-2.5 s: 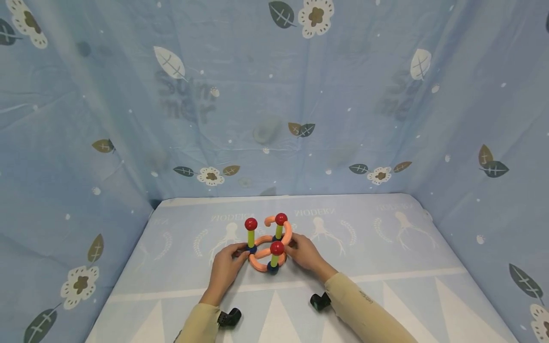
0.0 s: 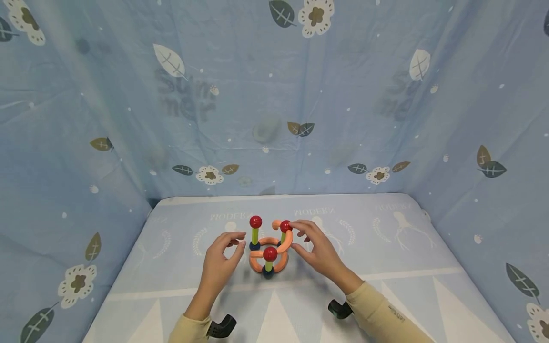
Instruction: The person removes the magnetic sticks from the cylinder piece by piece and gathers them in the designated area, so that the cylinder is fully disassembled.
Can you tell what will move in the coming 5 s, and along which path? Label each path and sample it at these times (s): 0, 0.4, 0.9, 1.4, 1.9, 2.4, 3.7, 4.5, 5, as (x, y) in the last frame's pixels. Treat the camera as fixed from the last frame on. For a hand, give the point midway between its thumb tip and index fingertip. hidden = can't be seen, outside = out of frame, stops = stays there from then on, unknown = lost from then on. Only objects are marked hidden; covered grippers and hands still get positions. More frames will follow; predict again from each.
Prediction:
left hand: (243, 240) (260, 247) (270, 251) stops
right hand: (287, 236) (284, 234) (283, 232) (283, 233) (278, 247) (274, 250) (276, 250) (279, 249) (281, 239)

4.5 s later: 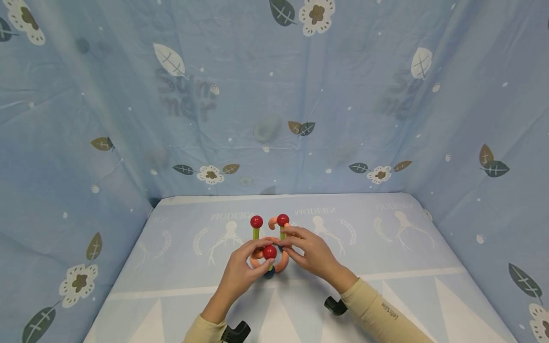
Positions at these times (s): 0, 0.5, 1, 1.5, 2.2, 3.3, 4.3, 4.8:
left hand: (271, 253) (272, 252) (272, 252) (271, 251) (271, 252) (268, 252) (260, 255) (256, 257)
right hand: (279, 249) (281, 238) (283, 238) (283, 238) (283, 231) (288, 234) (293, 238) (288, 243)

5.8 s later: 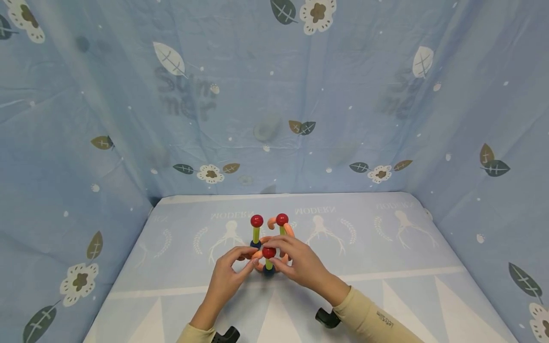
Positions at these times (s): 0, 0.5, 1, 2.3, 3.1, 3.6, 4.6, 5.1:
curved orange magnetic stick: (257, 255) (258, 258) (258, 258) (230, 251) (226, 246) stops
left hand: (256, 256) (256, 258) (257, 258) (228, 245) (223, 237) (222, 238) (222, 238) (222, 234)
right hand: (264, 255) (264, 255) (262, 256) (263, 254) (262, 254) (263, 254) (265, 253) (277, 246)

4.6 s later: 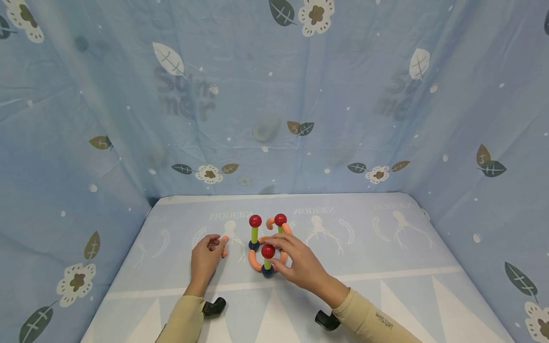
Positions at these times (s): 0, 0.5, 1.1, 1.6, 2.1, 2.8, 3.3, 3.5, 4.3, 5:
curved orange magnetic stick: (287, 230) (287, 230) (287, 230) (288, 232) (288, 232) (288, 232) (288, 232) (289, 232) (291, 236) (314, 226)
left hand: (220, 239) (220, 234) (235, 214) (258, 211) (277, 217) stops
right hand: (264, 253) (275, 246) (285, 234) (285, 231) (284, 231) (283, 231) (282, 231) (283, 231) (285, 234) (310, 223)

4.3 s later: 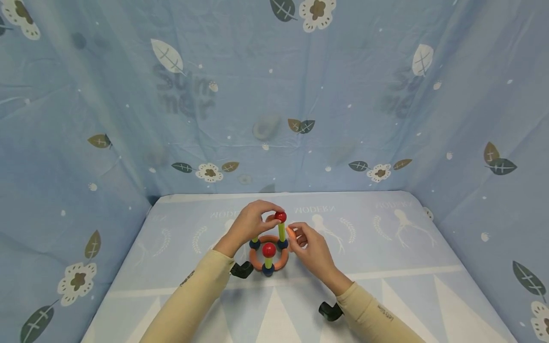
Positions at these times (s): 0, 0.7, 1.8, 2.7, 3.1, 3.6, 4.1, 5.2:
curved orange magnetic stick: (292, 235) (315, 226) (318, 223) hidden hidden (320, 223) stops
left hand: (280, 218) (280, 218) (278, 216) (274, 213) (267, 211) (267, 214) (269, 215) (275, 220)
right hand: (286, 234) (311, 222) (319, 218) (303, 217) (290, 216) (273, 215) (278, 217) (280, 220)

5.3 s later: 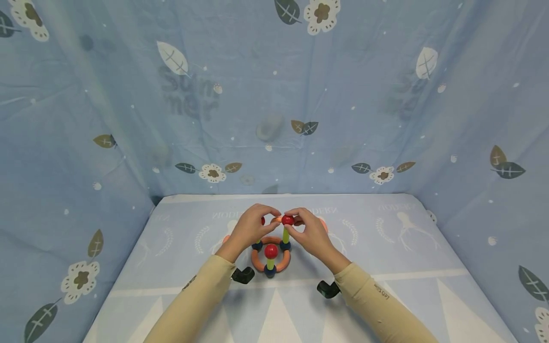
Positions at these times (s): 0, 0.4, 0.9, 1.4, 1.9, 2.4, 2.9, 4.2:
curved orange magnetic stick: (277, 219) (276, 218) (276, 218) (273, 213) (267, 205) (251, 202) (240, 215) (221, 241)
left hand: (278, 221) (277, 219) (276, 218) (274, 212) (267, 202) (250, 196) (239, 210) (227, 233)

